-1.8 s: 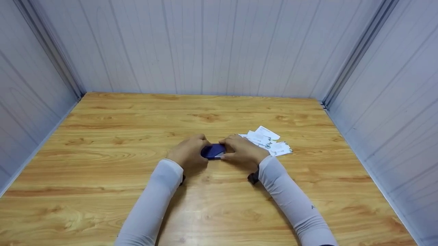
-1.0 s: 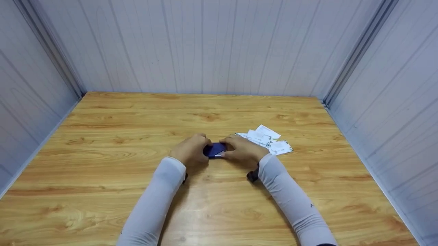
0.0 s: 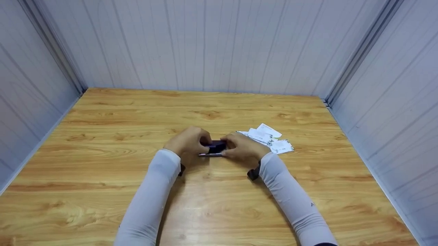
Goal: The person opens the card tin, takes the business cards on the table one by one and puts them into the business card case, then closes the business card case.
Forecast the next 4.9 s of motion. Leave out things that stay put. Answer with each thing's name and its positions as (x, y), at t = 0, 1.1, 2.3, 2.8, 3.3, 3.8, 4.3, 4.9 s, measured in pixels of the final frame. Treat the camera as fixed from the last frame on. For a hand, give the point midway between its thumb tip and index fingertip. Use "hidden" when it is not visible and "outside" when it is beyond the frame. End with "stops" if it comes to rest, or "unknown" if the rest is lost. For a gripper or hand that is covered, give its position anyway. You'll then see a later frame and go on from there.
left hand: (208, 146) (205, 128) (204, 140) stops
right hand: (219, 145) (222, 146) (221, 145) (226, 139) (250, 126) (262, 129) (263, 134) (264, 136)

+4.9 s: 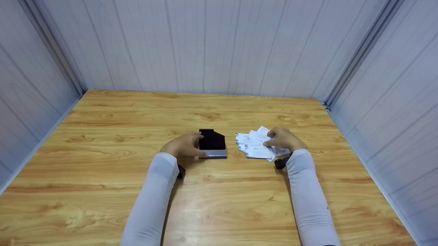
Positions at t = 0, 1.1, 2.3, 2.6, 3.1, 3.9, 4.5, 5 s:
white business card: (259, 137) (259, 136) (255, 133) (245, 134) (227, 134) (211, 137) (212, 141) (211, 145)
right hand: (263, 138) (264, 138) (260, 127) (250, 128) (232, 128) (216, 130) (216, 135) (214, 140)

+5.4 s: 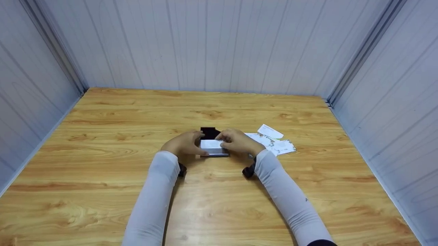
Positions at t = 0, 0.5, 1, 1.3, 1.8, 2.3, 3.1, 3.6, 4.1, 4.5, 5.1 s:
white business card: (247, 138) (247, 138) (247, 138) (247, 138) (247, 138) (248, 138) (250, 138) (250, 137) (249, 134) (247, 133) (233, 132)
right hand: (216, 142) (216, 144) (224, 133) (239, 126) (250, 132) (251, 135) (254, 138) (254, 135) (255, 128) (253, 125) (239, 125)

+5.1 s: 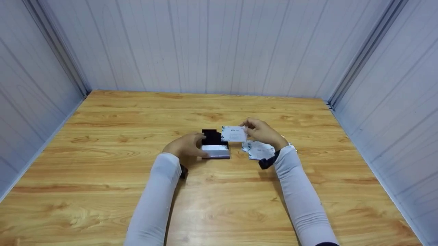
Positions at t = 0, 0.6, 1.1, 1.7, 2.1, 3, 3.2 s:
white business card: (234, 134) (221, 137) (215, 142) (216, 143) (215, 145) stops
right hand: (240, 127) (226, 132) (221, 135) (220, 138) (219, 142) stops

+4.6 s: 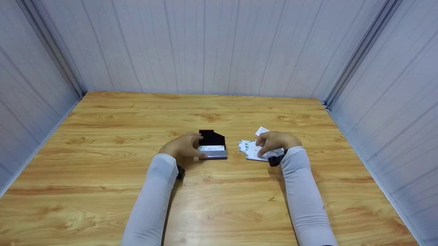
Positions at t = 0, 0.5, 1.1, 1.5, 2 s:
white business card: (258, 153) (256, 154) (259, 152) (260, 148) (252, 141)
right hand: (256, 149) (256, 153) (258, 147) (257, 140) (254, 134)

